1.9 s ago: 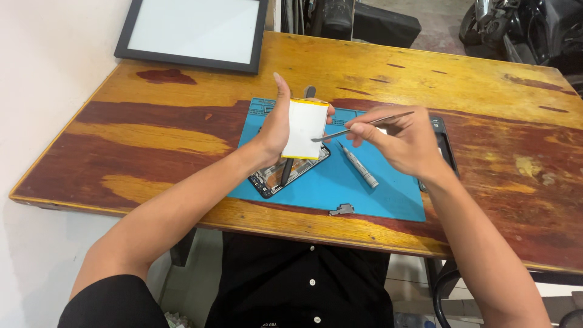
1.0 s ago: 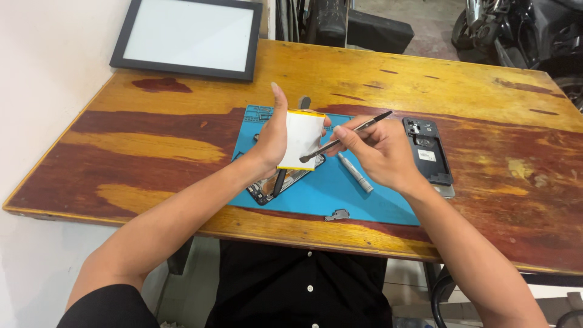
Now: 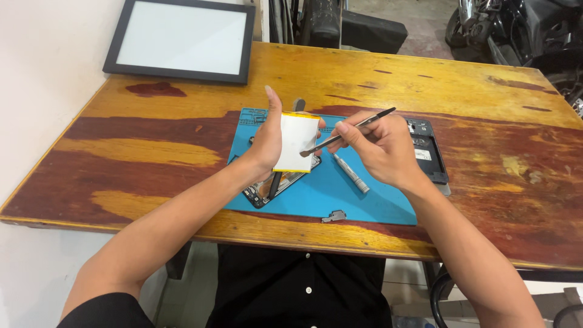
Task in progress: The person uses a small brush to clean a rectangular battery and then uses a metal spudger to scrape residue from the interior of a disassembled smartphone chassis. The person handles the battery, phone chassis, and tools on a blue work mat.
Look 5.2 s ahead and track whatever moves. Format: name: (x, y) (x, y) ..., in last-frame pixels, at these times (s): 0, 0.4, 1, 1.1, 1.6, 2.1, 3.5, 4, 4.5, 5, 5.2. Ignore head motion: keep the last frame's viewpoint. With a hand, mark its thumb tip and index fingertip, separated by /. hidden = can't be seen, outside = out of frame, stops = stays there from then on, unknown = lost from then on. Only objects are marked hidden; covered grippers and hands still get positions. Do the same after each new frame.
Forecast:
white battery with yellow edges: (296, 143) (296, 141) (296, 140) (294, 139) (298, 141) (298, 142) (290, 132) (283, 126) (279, 122) stops
metal spudger: (348, 132) (342, 139) (338, 142) (343, 140) (353, 128) (360, 120) (354, 123) (359, 123) (362, 123) (366, 123) (367, 135)
small black brush: (286, 149) (286, 147) (287, 149) (286, 149) (289, 151) (288, 153) (285, 146) (284, 138) (308, 112) (324, 118) (318, 144)
left hand: (268, 91)/(322, 127) (267, 88)/(320, 123) (269, 89)/(319, 123) (266, 88)/(318, 123) (270, 86)/(325, 124) (267, 88)/(324, 124) (244, 84)/(312, 106) (234, 82)/(304, 96) (228, 80)/(294, 91) (240, 71)/(302, 98) (232, 68)/(299, 98)
right hand: (340, 128)/(333, 137) (334, 135)/(331, 141) (329, 142)/(325, 149) (330, 140)/(326, 144) (345, 123)/(341, 132) (354, 114)/(346, 123) (349, 117)/(343, 125) (320, 149)/(340, 165) (325, 138)/(319, 146) (342, 127)/(342, 136) (341, 149)/(339, 151)

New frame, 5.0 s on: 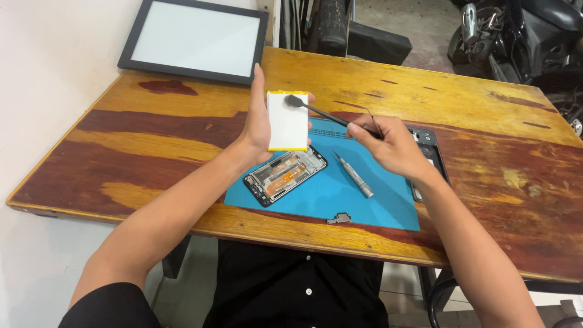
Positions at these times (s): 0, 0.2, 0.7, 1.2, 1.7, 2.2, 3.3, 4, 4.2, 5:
white battery with yellow edges: (288, 121) (285, 121) (287, 123) (284, 118) (287, 119) (304, 143) (309, 150) (295, 130) (293, 127) (291, 127)
metal spudger: (373, 126) (374, 137) (400, 128) (385, 133) (371, 138) (356, 143) (346, 144) hidden hidden hidden
small black brush: (333, 118) (327, 143) (341, 125) (332, 162) (350, 157) (350, 157) (350, 157) (350, 157) (350, 158) (324, 141)
left hand: (254, 68)/(312, 98) (246, 64)/(309, 98) (243, 65)/(309, 103) (243, 61)/(307, 98) (246, 60)/(312, 101) (278, 85)/(329, 129) (281, 92)/(335, 145) (256, 76)/(318, 109) (253, 75)/(317, 106) (250, 72)/(316, 103)
right hand: (350, 129)/(349, 138) (348, 150)/(345, 152) (365, 133)/(360, 141) (349, 167)/(348, 160) (363, 152)/(370, 147) (349, 143)/(343, 145) (340, 144)/(329, 147) (375, 153)/(368, 139) (370, 160)/(366, 153) (342, 152)/(340, 140)

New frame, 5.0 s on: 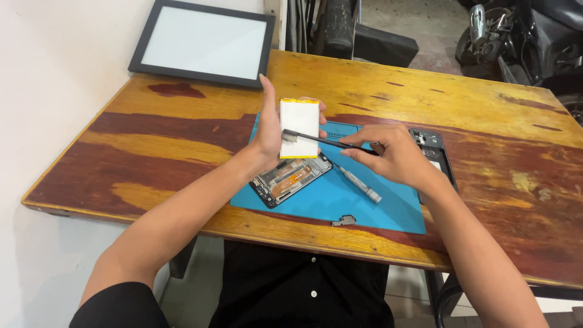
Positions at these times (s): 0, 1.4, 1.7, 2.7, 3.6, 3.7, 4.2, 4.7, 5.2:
white battery with yellow edges: (299, 129) (291, 122) (295, 123) (323, 188) (335, 194) stops
small black brush: (332, 143) (343, 145) (371, 133) stops
smartphone chassis frame: (291, 178) (291, 178) (291, 178) (291, 178) (291, 178) (291, 178) (293, 174) (295, 169) (302, 162)
silver precision screwdriver: (360, 184) (360, 184) (360, 184) (375, 172) (378, 167) (377, 167) (375, 169) (373, 169) hidden
left hand: (259, 76)/(323, 106) (254, 70)/(310, 101) (261, 70)/(316, 101) (327, 185)/(334, 157) (335, 184)/(331, 160) (325, 173)/(318, 136) (307, 182)/(290, 148) (308, 177)/(302, 131) (313, 179)/(318, 136)
right hand: (348, 154)/(347, 143) (353, 152)/(357, 143) (379, 146)/(385, 139) (361, 170)/(360, 162) (363, 168)/(369, 162) (363, 168)/(370, 163) (361, 171)/(368, 164) (358, 171)/(367, 162) (338, 157)/(340, 150)

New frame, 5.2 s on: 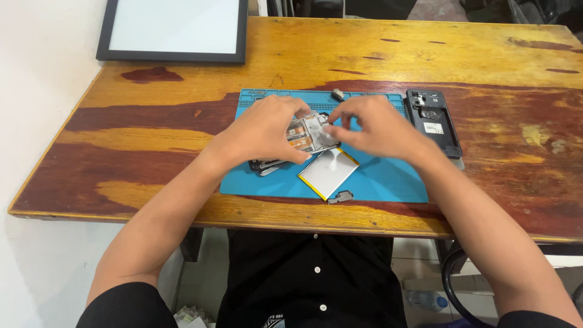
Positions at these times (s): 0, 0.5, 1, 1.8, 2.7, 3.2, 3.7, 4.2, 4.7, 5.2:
metal spudger: hidden hidden hidden hidden (370, 82) (362, 106) (350, 112) (356, 113) (358, 113) (358, 118)
smartphone chassis frame: (291, 142) (292, 144) (293, 148) (295, 144) (291, 118) (291, 91) (305, 123) (312, 133) stops
left hand: (305, 159)/(307, 112) (303, 159)/(303, 115) (283, 149)/(276, 132) (274, 144)/(281, 126) (290, 144)/(282, 102) (276, 94)/(314, 76) (288, 68)/(336, 74) (300, 81)/(342, 82) (301, 86)/(341, 89) (308, 94)/(344, 107)
right hand: (330, 132)/(332, 124) (319, 165)/(312, 124) (322, 166)/(306, 123) (321, 166)/(319, 113) (357, 85)/(345, 87) (345, 93)/(335, 93) (339, 107)/(324, 83) (340, 104)/(329, 82) stops

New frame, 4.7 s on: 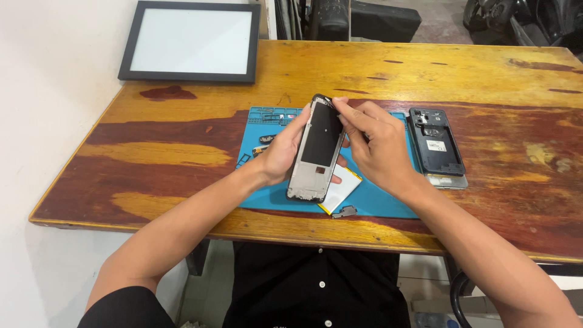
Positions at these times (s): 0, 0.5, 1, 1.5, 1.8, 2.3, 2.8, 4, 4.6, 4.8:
metal spudger: (360, 130) (359, 135) (342, 152) (318, 177) (304, 177) (304, 174) hidden (339, 166) (347, 159) (348, 158)
smartphone chassis frame: (317, 149) (316, 153) (316, 148) (293, 123) (286, 117) (297, 127) (302, 131) (286, 121) (294, 115) (296, 115)
left hand: (306, 105)/(344, 108) (312, 112)/(347, 124) (294, 114)/(335, 94) (258, 92)/(305, 80) (249, 83)/(289, 60) (273, 87)/(312, 73) (277, 89)/(319, 76) (260, 85)/(291, 69) (268, 100)/(270, 60) (272, 100)/(276, 61)
right hand: (343, 121)/(333, 101) (341, 125)/(333, 104) (318, 148)/(313, 128) (299, 179)/(287, 166) (301, 190)/(283, 179) (313, 188)/(294, 180) (310, 193)/(283, 188) (334, 171)/(313, 163) (342, 159)/(326, 143) (336, 155)/(328, 144)

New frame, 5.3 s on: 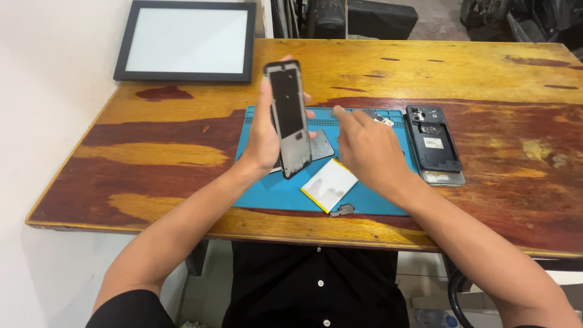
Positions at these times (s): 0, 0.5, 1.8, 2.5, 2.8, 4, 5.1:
metal spudger: (352, 135) (360, 110) (339, 142) (345, 136) (353, 131) (346, 137) (330, 159)
smartphone chassis frame: (289, 119) (304, 131) (285, 101) (306, 125) (317, 133) (308, 132) (258, 92)
left hand: (263, 80)/(303, 81) (280, 86)/(323, 82) (268, 101)/(269, 51) (289, 101)/(293, 65) (302, 110)/(305, 73) (286, 101)/(299, 73) (214, 60)/(274, 48)
right hand: (342, 129)/(334, 110) (351, 114)/(337, 87) (329, 137)/(313, 113) (334, 130)/(320, 106) (341, 125)/(329, 100) (335, 131)/(321, 109) (316, 157)/(301, 143)

